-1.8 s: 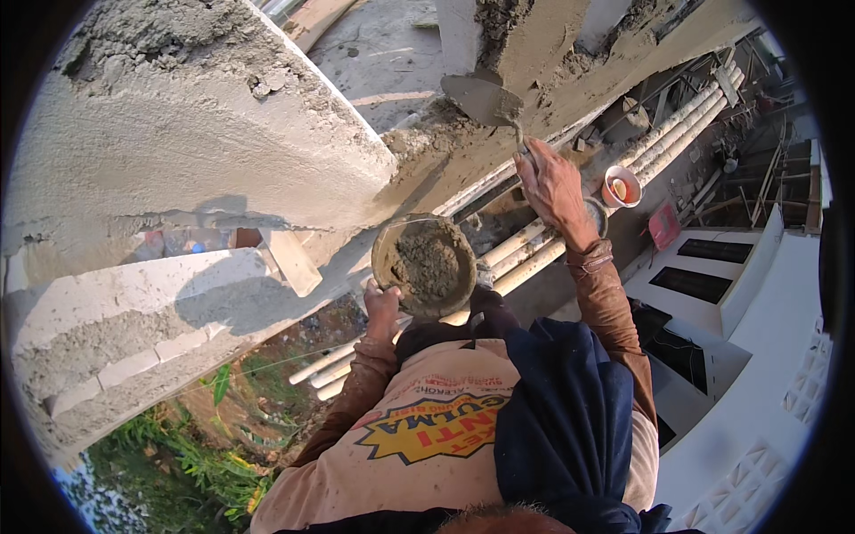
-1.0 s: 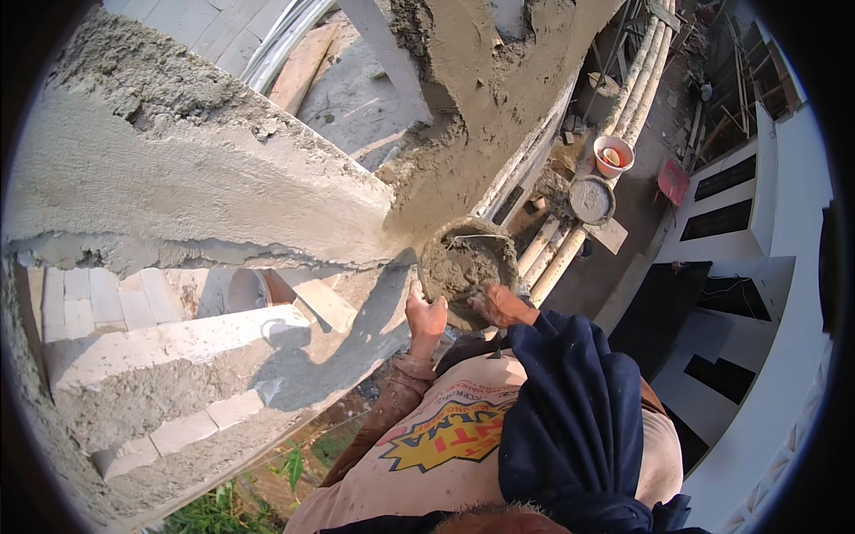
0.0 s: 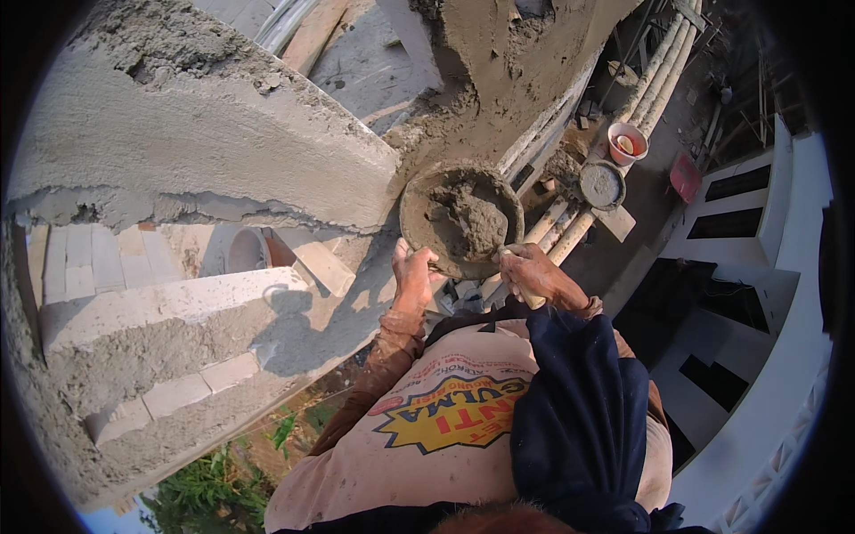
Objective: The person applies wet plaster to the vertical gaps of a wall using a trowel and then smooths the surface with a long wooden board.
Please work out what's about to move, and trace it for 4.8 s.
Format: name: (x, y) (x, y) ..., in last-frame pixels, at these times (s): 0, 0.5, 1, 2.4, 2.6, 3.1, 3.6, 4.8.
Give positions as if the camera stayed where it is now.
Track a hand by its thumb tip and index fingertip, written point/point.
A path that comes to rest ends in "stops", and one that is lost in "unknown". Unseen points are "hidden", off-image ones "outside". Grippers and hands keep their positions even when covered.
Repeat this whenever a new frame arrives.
small round plaster bucket: (462, 219) (454, 234) (435, 261) (438, 267) (440, 263) (453, 249) (445, 235) (459, 222)
wooden-handled metal trowel: (488, 236) (600, 88) (553, 94) (416, 117) (462, 256) (452, 275) (682, 35) (467, 238)
left hand: (431, 249)/(424, 232) (425, 264)/(417, 252) (408, 289)/(401, 278) (417, 297)/(408, 287) (418, 291)/(408, 277) (422, 276)/(414, 258) (415, 264)/(405, 252) (423, 250)/(420, 234)
right hand: (505, 259)/(505, 271) (594, 144)/(576, 118) (534, 109)/(544, 104) (430, 141)/(425, 171) (490, 275)/(497, 276) (474, 300)/(474, 314) (621, 49)/(623, 26) (493, 274)/(476, 275)

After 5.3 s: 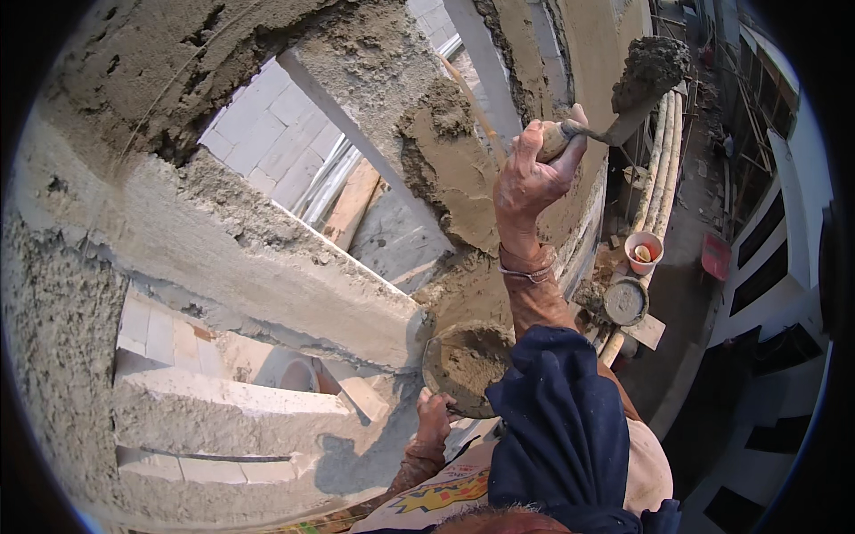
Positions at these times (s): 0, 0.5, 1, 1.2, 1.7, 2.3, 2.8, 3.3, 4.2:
small round plaster bucket: (468, 368) (489, 376) (493, 366) (492, 366) (477, 373) (484, 391) (489, 373) stops
wooden-handled metal trowel: (624, 120) (513, 368) (488, 395) (496, 391) (594, 240) (489, 316) (472, 206) (424, 158) (510, 367)
left hand: (447, 397)/(440, 387) (460, 400)/(453, 384) (465, 395)/(460, 380) (464, 394)/(460, 379) (455, 399)/(448, 387) (463, 411)/(455, 403) (467, 400)/(461, 392) (468, 396)/(459, 389) (464, 391)/(457, 381)
right hand: (535, 124)/(568, 113) (538, 399)/(544, 390) (503, 411)/(501, 420) (509, 409)/(505, 417) (488, 279)/(525, 230) (504, 356)/(506, 343) (479, 226)/(478, 246) (440, 177)/(447, 206) (530, 386)/(540, 377)

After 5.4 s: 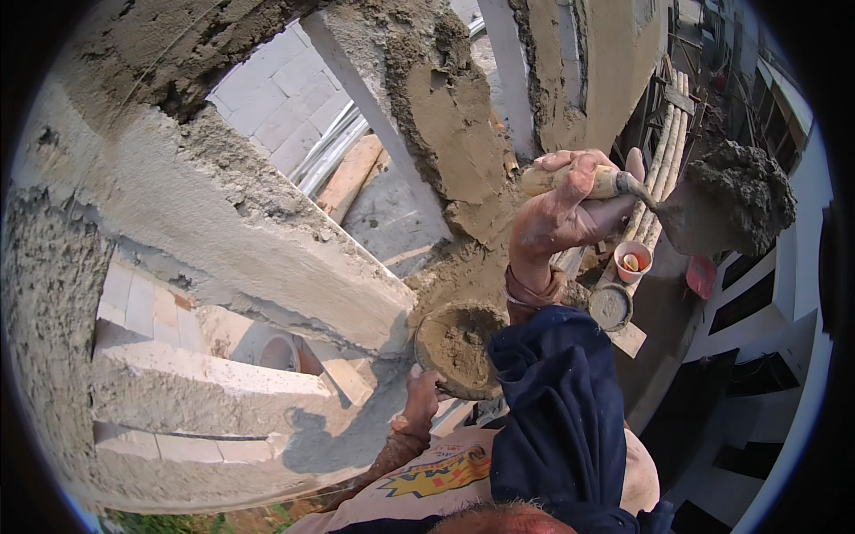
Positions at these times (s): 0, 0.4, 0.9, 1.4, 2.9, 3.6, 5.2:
small round plaster bucket: (461, 350) (463, 364) (466, 369) (467, 368) (467, 340) (477, 339) (455, 352)
wooden-handled metal trowel: (688, 211) (492, 296) (506, 242) (508, 227) (564, 136) (502, 319) (726, 203)
left hand: (438, 373)/(435, 364) (440, 389)/(435, 380) (445, 395)/(439, 386) (447, 395)/(442, 385) (437, 364)/(432, 358) (449, 367)/(443, 351) (435, 380)/(430, 365)
right hand: (593, 161)/(632, 151) (495, 343)/(502, 336) (524, 281)/(534, 270) (550, 241)/(545, 225) (562, 216)/(542, 179) (531, 356)/(526, 339) (572, 108)/(648, 105)

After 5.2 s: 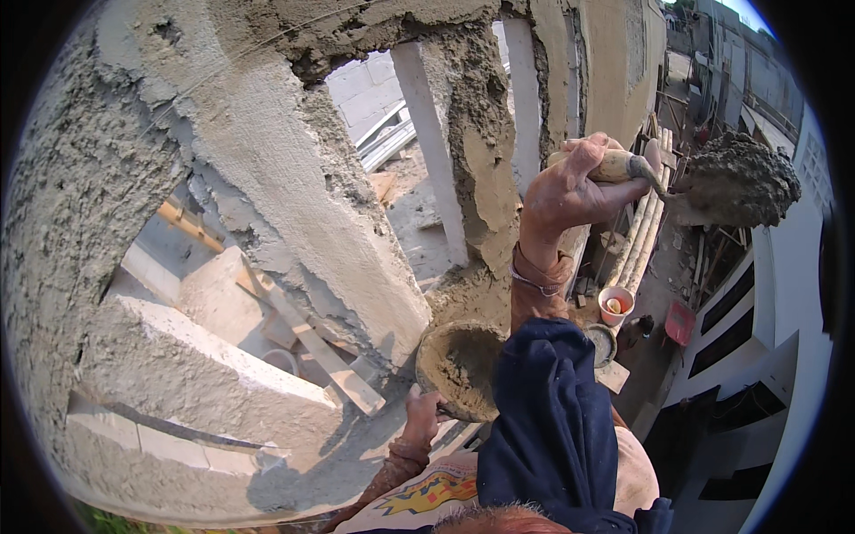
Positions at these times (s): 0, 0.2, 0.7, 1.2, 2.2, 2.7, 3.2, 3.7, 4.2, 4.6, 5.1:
small round plaster bucket: (461, 368) (452, 375) (494, 377) (463, 354) (485, 353) (487, 352) (472, 354) (501, 352) (509, 362) (476, 353) (469, 358)
wooden-handled metal trowel: (688, 191) (451, 255) (481, 396) (504, 291) (493, 76) (494, 178) (474, 183) (500, 375) (491, 378) (494, 349) (477, 379)
left hand: (441, 395)/(436, 381) (432, 404)/(426, 393) (464, 398)/(448, 380) (437, 381)/(435, 370) (456, 378)/(451, 369) (458, 378)/(451, 368) (449, 378)/(441, 373) (470, 378)/(452, 363) (473, 382)/(459, 362) (450, 380)/(444, 367) (440, 381)/(440, 372)
right hand: (592, 138)/(636, 137) (471, 295)/(469, 270) (489, 419)/(492, 424) (527, 341)/(503, 325) (515, 96)/(499, 122) (502, 181)/(490, 195) (496, 202)/(495, 231) (521, 392)/(524, 385) (501, 399)/(497, 410) (507, 374)/(495, 380) (508, 403)/(484, 403)

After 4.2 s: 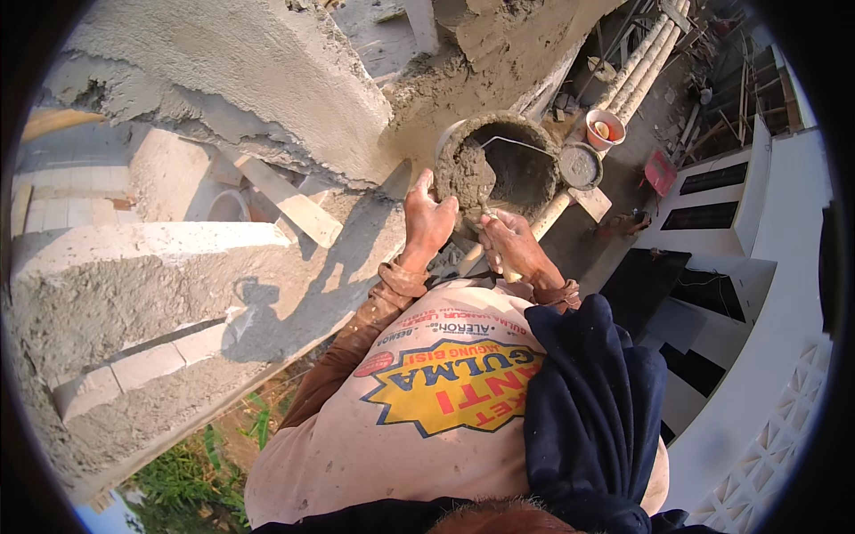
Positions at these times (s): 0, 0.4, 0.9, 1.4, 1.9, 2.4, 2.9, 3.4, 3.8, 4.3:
small round plaster bucket: (497, 172) (456, 158) (447, 163) (434, 189) (439, 202) (474, 203) (440, 174) (425, 184) (481, 196) (475, 159)
wooden-handled metal trowel: (476, 191) (484, 155) (461, 194) (755, 205) (475, 205) (450, 221) (687, 27) (488, 26) (488, 195) (477, 183)
left hand: (453, 194)/(435, 167) (424, 190)/(416, 174) (412, 192)/(412, 181) (403, 218)/(399, 202) (405, 225)/(401, 213) (434, 217)/(420, 189) (399, 207)/(395, 195) (396, 215)/(388, 198) (441, 208)/(425, 181) (434, 181)/(429, 170)
right hand: (487, 218)/(482, 231) (500, 191)/(482, 196) (501, 230)/(469, 227) (679, 44)/(720, 66) (482, 250)/(484, 236) (461, 237)/(455, 244) (575, 95)/(586, 35) (443, 92)/(454, 71) (490, 229)/(497, 225) (503, 212)/(493, 218)

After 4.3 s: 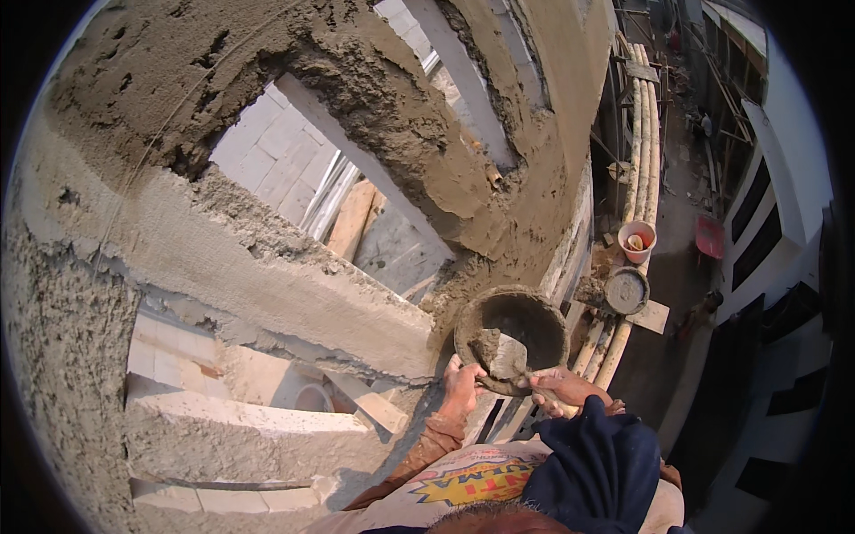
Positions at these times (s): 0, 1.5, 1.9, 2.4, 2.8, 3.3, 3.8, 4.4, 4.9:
small round plaster bucket: (512, 339) (503, 333) (500, 337) (496, 351) (491, 361) (489, 369) stops
wooden-handled metal trowel: (510, 363) (444, 143) (501, 93) (364, 72) (375, 72) (401, 73) (459, 173) (426, 92) (387, 97)
left hand: (481, 368)/(475, 359) (485, 366)/(476, 357) (477, 370)/(470, 361) (477, 384)/(469, 376) (471, 395)/(462, 386) (466, 404)/(457, 393) (465, 409)/(454, 402) (470, 407)/(459, 400) (472, 403)/(460, 397)
right hand: (537, 381)/(531, 388) (481, 150)/(493, 162) (509, 140)/(514, 141) (382, 112)/(379, 84) (390, 114)/(391, 95) (415, 119)/(411, 93) (489, 187)/(490, 175) (458, 99)/(475, 104) (433, 103)/(442, 89)

